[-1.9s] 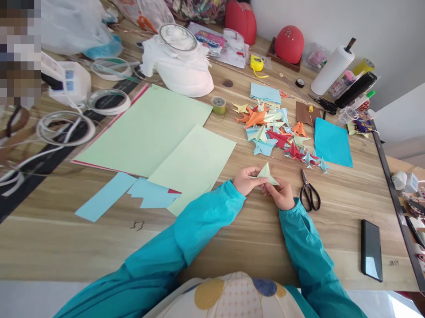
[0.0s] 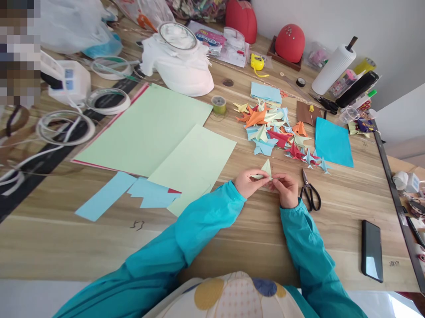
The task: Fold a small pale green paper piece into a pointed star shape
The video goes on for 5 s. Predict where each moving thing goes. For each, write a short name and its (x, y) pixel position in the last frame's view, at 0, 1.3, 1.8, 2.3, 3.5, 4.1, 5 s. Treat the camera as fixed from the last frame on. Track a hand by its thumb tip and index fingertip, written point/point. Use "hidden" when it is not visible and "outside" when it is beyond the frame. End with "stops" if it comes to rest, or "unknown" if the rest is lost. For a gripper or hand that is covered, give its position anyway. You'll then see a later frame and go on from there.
right hand: (273, 180)/(273, 177) (269, 181)/(271, 178) (269, 181)/(271, 179) (270, 181)/(271, 179) (270, 181)/(267, 182) stops

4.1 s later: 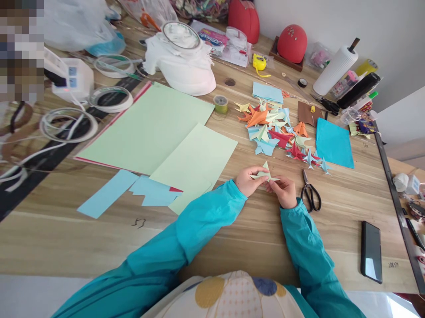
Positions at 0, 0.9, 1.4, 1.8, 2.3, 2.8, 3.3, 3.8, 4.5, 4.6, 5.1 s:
right hand: (269, 182)/(268, 182) (269, 183)/(267, 183) (270, 182)/(270, 182) (272, 180)/(269, 182) (268, 183)/(267, 182) (266, 185)/(266, 185) (275, 178)/(271, 182) (270, 180)/(268, 185) (271, 181)/(268, 186) (275, 179)/(268, 185) (279, 176)/(275, 181)

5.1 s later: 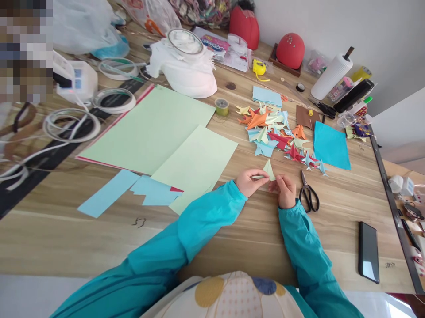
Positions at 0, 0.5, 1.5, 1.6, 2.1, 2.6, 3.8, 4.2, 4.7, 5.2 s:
small pale green folded paper: (268, 170) (265, 172) (266, 171) (266, 171) (266, 172) (268, 173) (277, 177) stops
right hand: (278, 177)/(274, 182) (271, 181)/(269, 186) (266, 183)/(266, 187) (266, 183)/(265, 187) (267, 182)/(267, 185) (269, 181)/(268, 181) (275, 177)/(269, 185) stops

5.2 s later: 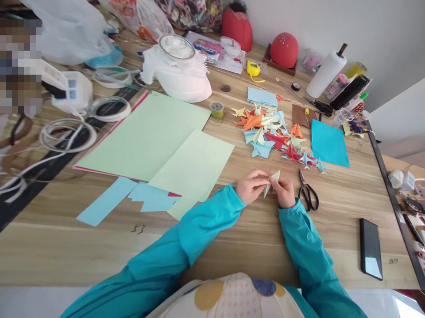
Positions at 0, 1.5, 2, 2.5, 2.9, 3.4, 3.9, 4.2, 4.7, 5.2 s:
left hand: (267, 185)/(272, 185) (265, 182)/(268, 183) (268, 182)/(269, 179) (268, 178)/(266, 183) (268, 182)/(266, 180) (267, 180)/(265, 180) (266, 180)/(264, 181) (265, 179)/(261, 176) (268, 180)/(266, 183) (270, 183)/(267, 184)
right hand: (271, 179)/(268, 186) (269, 183)/(267, 183) (267, 185)/(266, 185) (266, 185)/(266, 186) (270, 181)/(267, 183) (272, 179)/(267, 183) (268, 183)/(265, 185) (264, 184)/(264, 188) (267, 182)/(266, 185) (270, 181)/(267, 185)

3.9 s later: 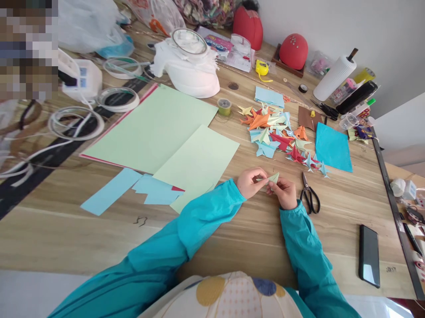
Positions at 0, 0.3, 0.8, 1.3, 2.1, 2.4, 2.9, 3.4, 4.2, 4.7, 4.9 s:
left hand: (270, 180)/(267, 181) (269, 179)/(265, 176) (272, 181)/(269, 184) (273, 184)/(271, 184) (273, 184)/(270, 186) (275, 185)/(271, 188) (274, 186)/(271, 189) (272, 190)/(268, 195) (274, 189)/(271, 193) (271, 181)/(266, 186) (272, 183)/(267, 186)

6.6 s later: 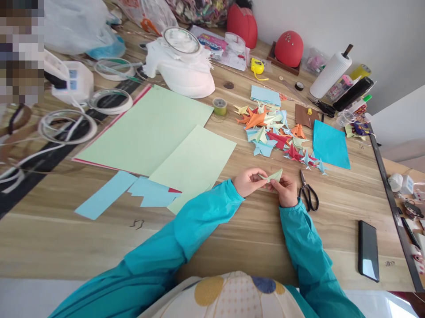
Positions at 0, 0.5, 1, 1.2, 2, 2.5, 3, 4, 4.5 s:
small pale green folded paper: (274, 177) (274, 176) (275, 177) (274, 178) (275, 176) (269, 172) (266, 175) (265, 176) (267, 179)
left hand: (270, 181)/(267, 177) (270, 184)/(268, 184) (272, 183)/(268, 184) (273, 183)/(269, 188) (267, 174)/(265, 182) (268, 175)/(267, 168) (269, 179)/(271, 172) (271, 184)/(268, 179) (272, 184)/(269, 179)
right hand: (271, 181)/(271, 180) (271, 180)/(268, 183) (269, 182)/(267, 184) (269, 183)/(268, 185) (272, 179)/(270, 183) (274, 179)/(269, 181) (270, 181)/(269, 184) (270, 182)/(269, 188) (282, 176)/(272, 183)

